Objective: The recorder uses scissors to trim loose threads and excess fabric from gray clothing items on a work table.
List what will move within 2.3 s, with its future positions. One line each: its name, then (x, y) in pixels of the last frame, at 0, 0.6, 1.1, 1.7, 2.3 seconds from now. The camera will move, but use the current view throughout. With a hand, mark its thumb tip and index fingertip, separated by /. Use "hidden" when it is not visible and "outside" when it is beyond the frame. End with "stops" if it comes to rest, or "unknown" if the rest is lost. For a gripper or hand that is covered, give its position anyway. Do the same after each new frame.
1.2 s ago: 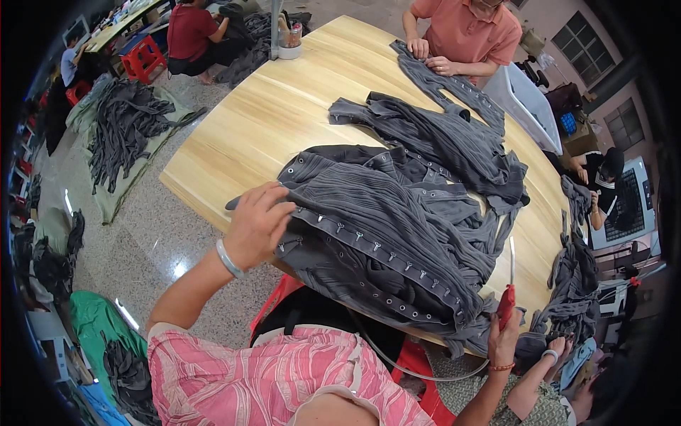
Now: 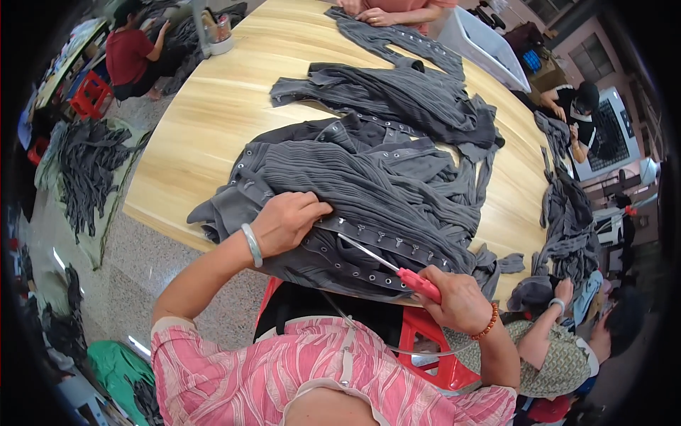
red-handled air blow gun with metal nozzle: (410, 278) (430, 293) (442, 309) (445, 331) (458, 342)
left hand: (316, 221)/(328, 210) (357, 243)/(371, 230) (384, 243)/(404, 239) (408, 282)/(437, 276) (423, 293)/(452, 280)
right hand: (418, 298)/(423, 280) (436, 313)/(442, 299) (446, 326)/(453, 317) (446, 346)/(453, 338) (450, 363)/(459, 354)

